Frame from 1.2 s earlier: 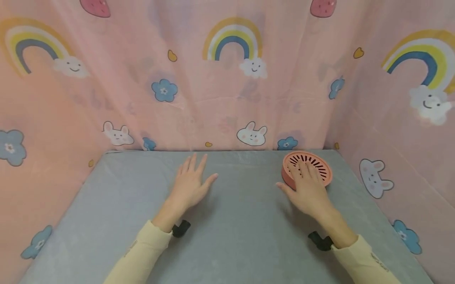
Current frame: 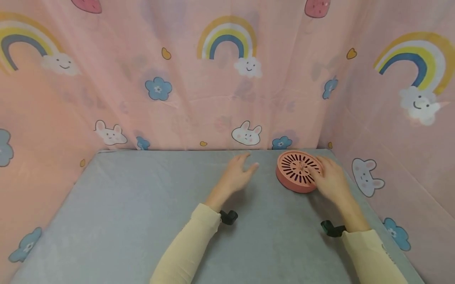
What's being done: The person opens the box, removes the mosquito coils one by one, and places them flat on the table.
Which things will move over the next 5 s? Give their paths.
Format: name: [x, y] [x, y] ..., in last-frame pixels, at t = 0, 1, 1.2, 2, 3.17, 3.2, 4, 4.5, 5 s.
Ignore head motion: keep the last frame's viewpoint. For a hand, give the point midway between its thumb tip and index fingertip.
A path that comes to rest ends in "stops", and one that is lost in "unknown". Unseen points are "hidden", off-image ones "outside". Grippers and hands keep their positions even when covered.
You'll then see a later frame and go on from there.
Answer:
round pink box base: [299, 177] [299, 177] [299, 177] [293, 177] [257, 174] [256, 174] [234, 176] [226, 181] [224, 183]
pink slotted lid: [299, 167] [299, 167] [300, 167] [294, 168] [257, 163] [257, 162] [234, 166] [225, 173] [223, 176]
left hand: [260, 157] [281, 163] [284, 164] [282, 165] [246, 161] [245, 161] [223, 165] [214, 172] [212, 175]
right hand: [319, 160] [323, 165] [320, 166] [315, 168] [279, 164] [278, 164] [256, 166] [247, 172] [245, 175]

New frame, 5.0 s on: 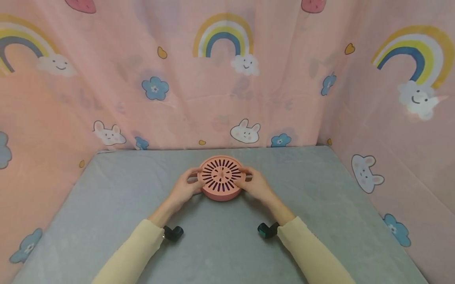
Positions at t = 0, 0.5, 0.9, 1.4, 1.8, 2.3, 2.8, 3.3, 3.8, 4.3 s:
pink slotted lid: [222, 174] [222, 174] [222, 174] [221, 174] [221, 175] [224, 172] [238, 170] [263, 164] [282, 158] [285, 164]
right hand: [243, 174] [248, 168] [235, 164] [225, 165] [224, 166] [228, 164] [242, 163] [267, 156] [287, 149] [289, 154]

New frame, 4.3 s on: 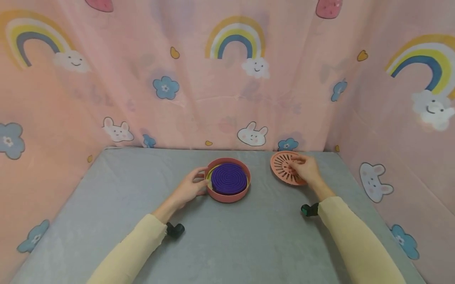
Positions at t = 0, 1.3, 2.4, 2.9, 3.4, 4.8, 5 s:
right hand: [296, 159] [275, 166] [252, 165] [240, 163] [231, 165] [239, 168] [241, 167]

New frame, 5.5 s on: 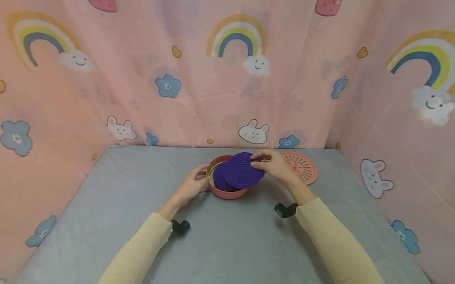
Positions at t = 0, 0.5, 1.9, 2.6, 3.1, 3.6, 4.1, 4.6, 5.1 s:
purple mosquito coil: [244, 170] [267, 174] [337, 189] stops
right hand: [257, 160] [281, 166] [348, 184] [358, 187] [347, 179] [313, 169] [282, 162] [256, 160] [238, 160]

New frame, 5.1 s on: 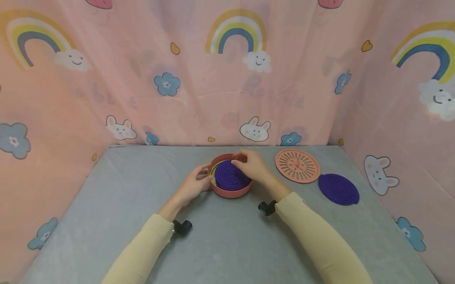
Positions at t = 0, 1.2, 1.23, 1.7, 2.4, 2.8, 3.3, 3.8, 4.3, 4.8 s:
purple mosquito coil: [232, 175] [232, 175] [232, 175] [233, 174] [232, 173] [240, 167] [265, 165] [277, 180] [275, 188] [275, 190]
right hand: [239, 158] [232, 165] [232, 165] [235, 161] [243, 159] [255, 155] [282, 156] [294, 171] [291, 181] [299, 182]

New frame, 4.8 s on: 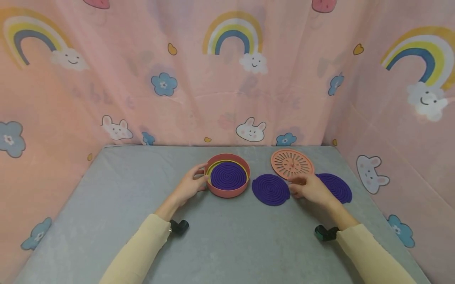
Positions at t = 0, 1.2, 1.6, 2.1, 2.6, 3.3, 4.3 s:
right hand: [293, 181] [256, 162] [241, 160] [230, 161] [228, 165] [230, 164] [244, 159]

